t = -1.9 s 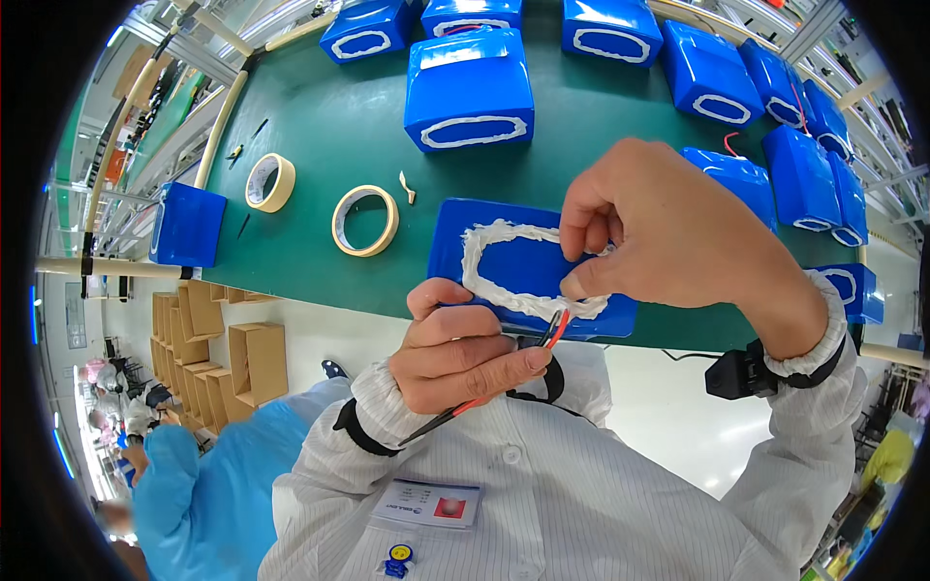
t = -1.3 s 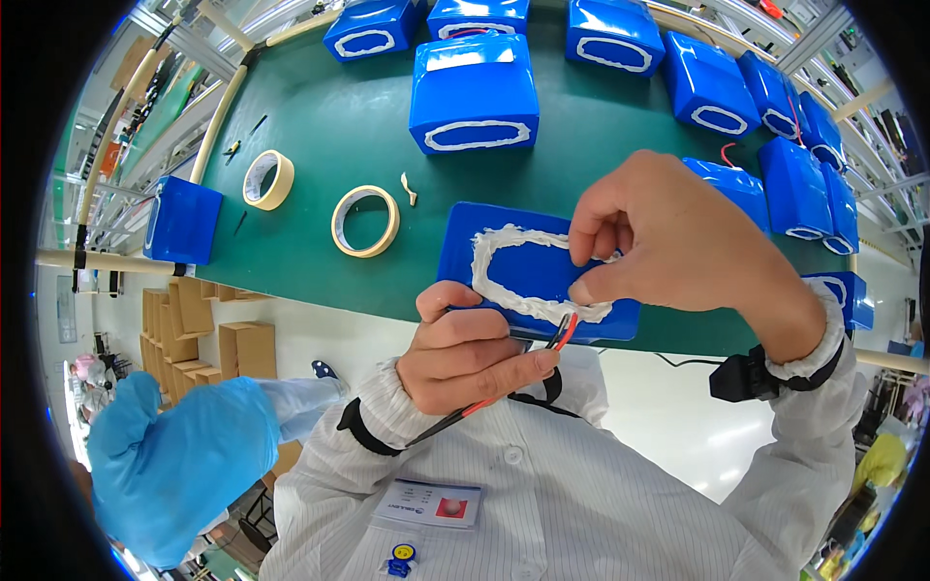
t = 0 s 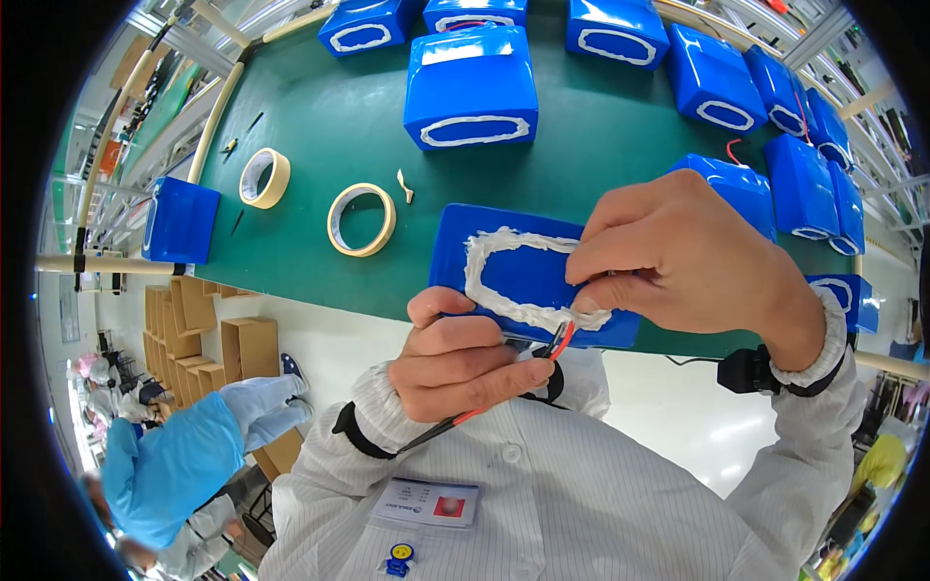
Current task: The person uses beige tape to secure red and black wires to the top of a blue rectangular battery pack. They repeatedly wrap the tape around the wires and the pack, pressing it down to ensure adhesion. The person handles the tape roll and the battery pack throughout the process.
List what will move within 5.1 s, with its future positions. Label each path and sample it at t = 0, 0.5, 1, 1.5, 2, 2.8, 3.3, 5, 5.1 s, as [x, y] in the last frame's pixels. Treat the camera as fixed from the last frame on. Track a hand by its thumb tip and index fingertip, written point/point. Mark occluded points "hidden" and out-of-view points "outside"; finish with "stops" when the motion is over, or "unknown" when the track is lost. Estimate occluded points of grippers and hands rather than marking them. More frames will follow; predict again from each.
left hand: [534, 378]/[544, 367] [538, 377]/[546, 366] [535, 376]/[546, 368] [532, 376]/[542, 365] [535, 375]/[543, 365] [532, 372]/[542, 364] [528, 372]/[541, 354] [533, 337]/[542, 325] [559, 348]/[566, 339]
right hand: [582, 302]/[581, 289] [588, 301]/[590, 291] [581, 307]/[580, 294] [569, 294]/[570, 277] [587, 292]/[582, 279] [594, 294]/[614, 264] [677, 208]/[671, 183] [522, 172]/[506, 147] [551, 175]/[530, 147]

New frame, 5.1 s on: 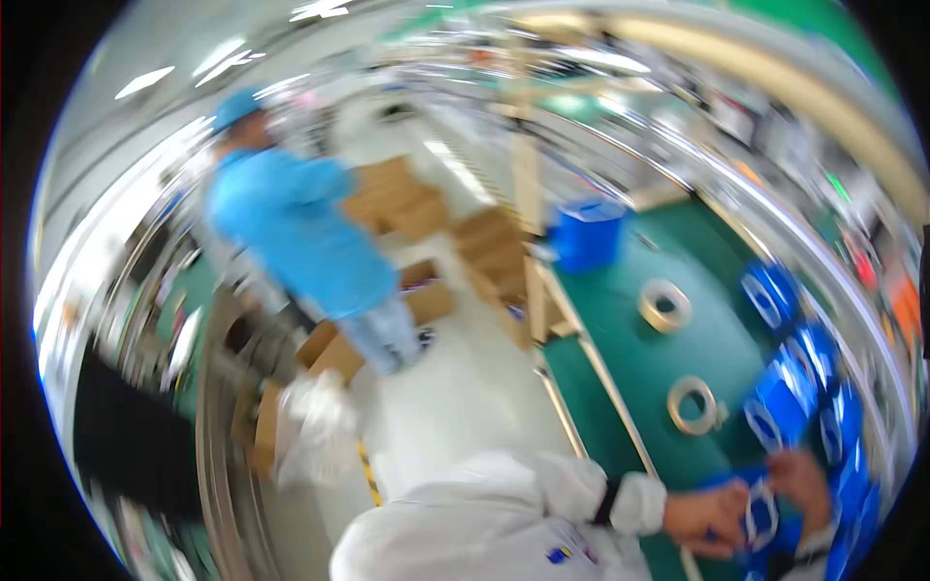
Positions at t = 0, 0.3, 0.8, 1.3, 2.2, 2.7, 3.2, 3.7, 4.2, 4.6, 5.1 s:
red and black wires: hidden [714, 532] [712, 531] [709, 542] [707, 547] [706, 545] [710, 541] [709, 555] [741, 536] [790, 502] [782, 499]
small black wire sleeve: hidden hidden hidden [723, 525] [736, 506] [741, 507] [737, 515] [760, 506] [783, 495] [802, 486] [753, 431]
left hand: [723, 544]/[730, 542] [748, 535]/[753, 527] [731, 539]/[737, 527] [719, 555]/[728, 545] [719, 557]/[730, 548] [717, 557]/[728, 547] [715, 555]/[729, 544] [679, 578]/[693, 572] [692, 544]/[707, 531] [772, 476]/[778, 465] [726, 394]/[728, 401]
right hand: [763, 475]/[764, 452] [769, 458]/[767, 444] [757, 462]/[761, 457] [760, 481]/[763, 476] [761, 485]/[766, 478] [760, 481]/[762, 474] [763, 474]/[762, 468] [754, 480]/[755, 470] [813, 489]/[817, 473] [763, 509]/[774, 491] [756, 490]/[747, 497]

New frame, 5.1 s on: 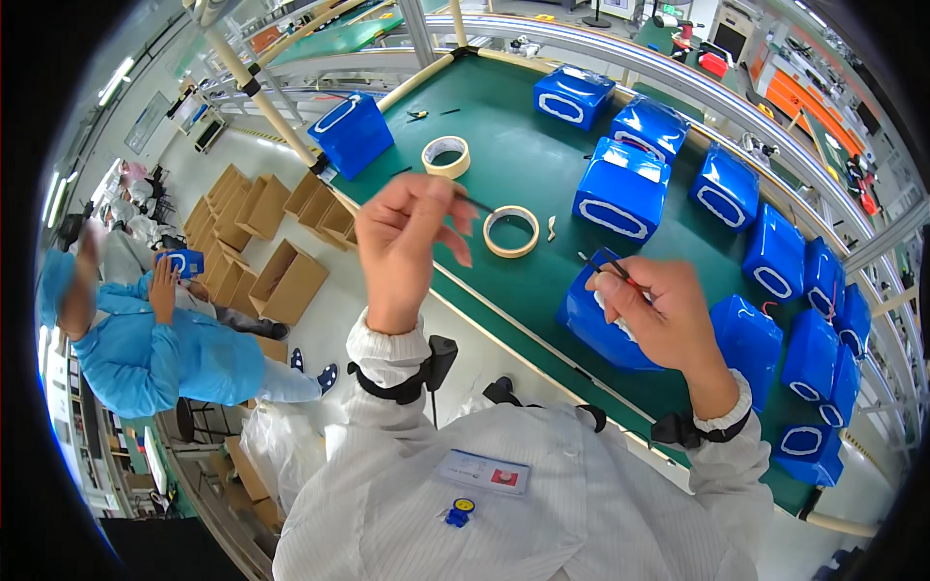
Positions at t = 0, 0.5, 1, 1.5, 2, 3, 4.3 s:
beige masking tape roll: [510, 231] [510, 231] [510, 231] [502, 229] [424, 245] [471, 257] [581, 286]
red and black wires: [628, 277] [656, 310] [665, 301] [665, 301] [665, 301] [665, 301] [699, 290]
small black wire sleeve: [477, 205] [502, 208] [482, 205] [493, 157] stops
left hand: [449, 190]/[471, 196] [493, 180]/[505, 190] [480, 192]/[476, 190] [495, 258]/[501, 244] [435, 316]/[442, 289] [480, 324]/[491, 302] [568, 304]/[575, 301]
right hand: [597, 282]/[600, 295] [663, 268]/[637, 256] [700, 401]/[718, 384] [528, 374]/[512, 355] [508, 311]/[496, 277] [501, 325]/[515, 296] [613, 297]/[628, 268]

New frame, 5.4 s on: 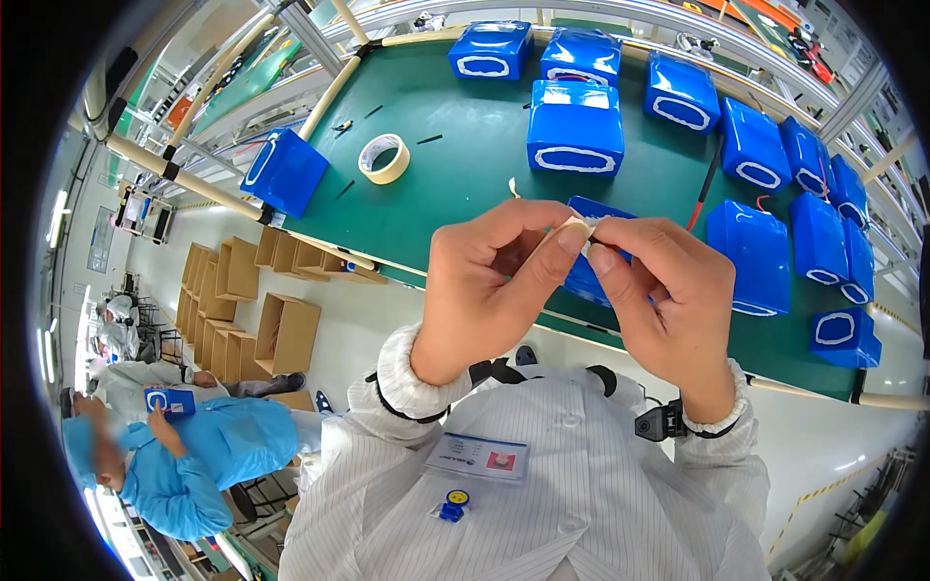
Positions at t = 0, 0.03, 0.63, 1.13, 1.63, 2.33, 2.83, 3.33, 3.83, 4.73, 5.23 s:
beige masking tape roll: [571, 229] [571, 230] [573, 233] [578, 233] [581, 235] [594, 234] [616, 209] [617, 199] [615, 199] [610, 147] [638, 218]
red and black wires: [695, 216] [695, 217] [700, 209] [697, 213] [697, 205] [700, 203] [699, 203] [698, 192] [696, 198] [697, 195] [685, 257]
left hand: [575, 240]/[578, 227] [573, 239]/[578, 227] [579, 246]/[584, 232] [567, 266]/[586, 247] [584, 273]/[605, 237] [597, 280]/[620, 238] [612, 266]/[605, 195] [603, 256]/[583, 173] [603, 198]/[616, 193] [622, 213]/[612, 184] [602, 322]/[606, 264]
right hand: [599, 256]/[597, 230] [599, 257]/[598, 231] [599, 260]/[604, 228] [608, 267]/[618, 242] [615, 259]/[628, 232] [630, 259]/[643, 240] [636, 256]/[643, 237] [631, 257]/[642, 237] [628, 256]/[629, 244] [623, 227]/[634, 220] [635, 228]/[658, 204]

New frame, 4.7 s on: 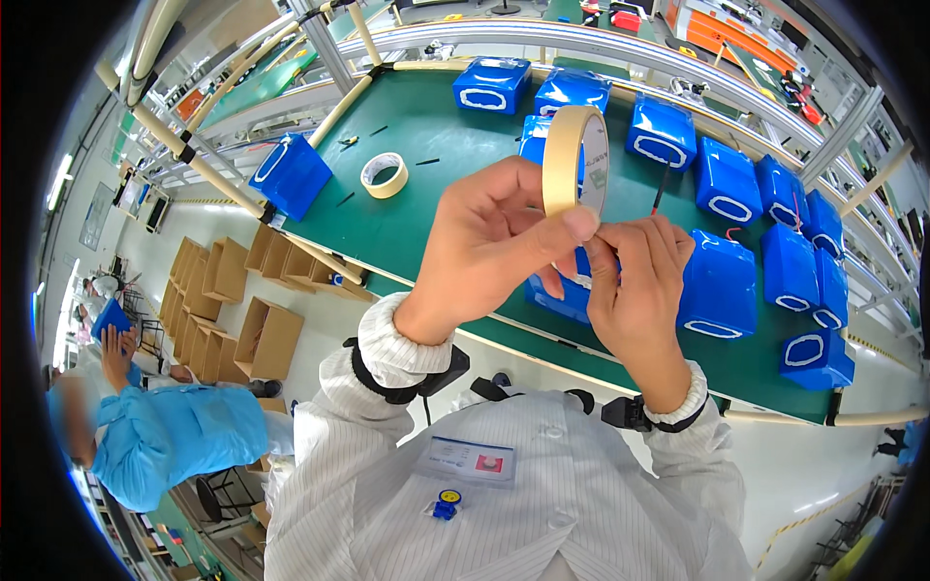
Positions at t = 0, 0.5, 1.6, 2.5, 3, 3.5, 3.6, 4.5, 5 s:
beige masking tape roll: [575, 167] [598, 227] [604, 375] [575, 305] [549, 295] [550, 299] [555, 295] [608, 227] [636, 177]
red and black wires: [654, 212] [644, 262] [638, 252] [649, 223] [652, 224] [653, 223] [652, 224] [630, 259] [630, 259]
left hand: [582, 218]/[577, 198] [564, 312]/[569, 263] [555, 342]/[557, 346] [559, 280]/[563, 246] [559, 256]/[561, 242] [552, 264]/[561, 244] [553, 260]/[566, 241] [565, 239]/[568, 184] [638, 256]/[624, 231]
right hand: [590, 241]/[599, 234] [599, 241]/[619, 218] [655, 327]/[644, 299] [621, 283]/[628, 270] [603, 306]/[617, 273] [604, 320]/[613, 294] [601, 323]/[610, 298] [637, 197]/[626, 173] [673, 150]/[655, 117]

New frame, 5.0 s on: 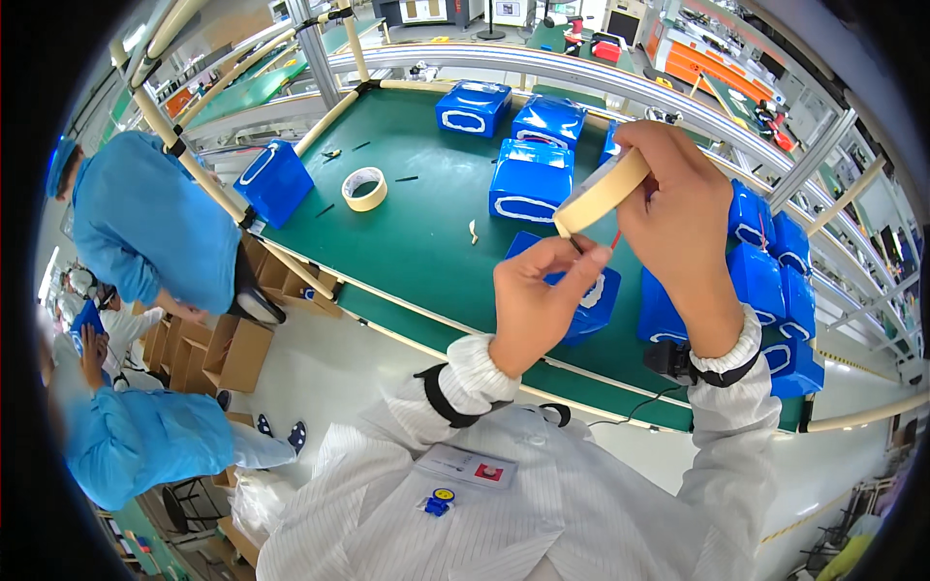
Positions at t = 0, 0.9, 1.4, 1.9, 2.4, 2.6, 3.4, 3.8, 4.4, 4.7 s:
beige masking tape roll: [603, 192] [634, 216] [656, 222] [667, 229] [653, 223] [647, 214] [637, 224] [633, 225] [638, 241] [637, 247]
left hand: [604, 266]/[592, 244] [568, 216]/[575, 207] [593, 218]/[587, 191] [610, 241]/[589, 180] [587, 224]/[571, 187] [582, 220]/[574, 198] [554, 206]/[571, 217] [549, 207]/[566, 216] [554, 205]/[571, 211] [556, 209]/[577, 201]
right hand: [638, 167]/[622, 137] [672, 239]/[665, 225] [696, 247]/[688, 225] [715, 262]/[701, 243] [699, 251]/[683, 228] [690, 239]/[675, 219] [686, 250]/[671, 232] [674, 252]/[668, 235] [675, 280]/[676, 269] [676, 287]/[674, 276]

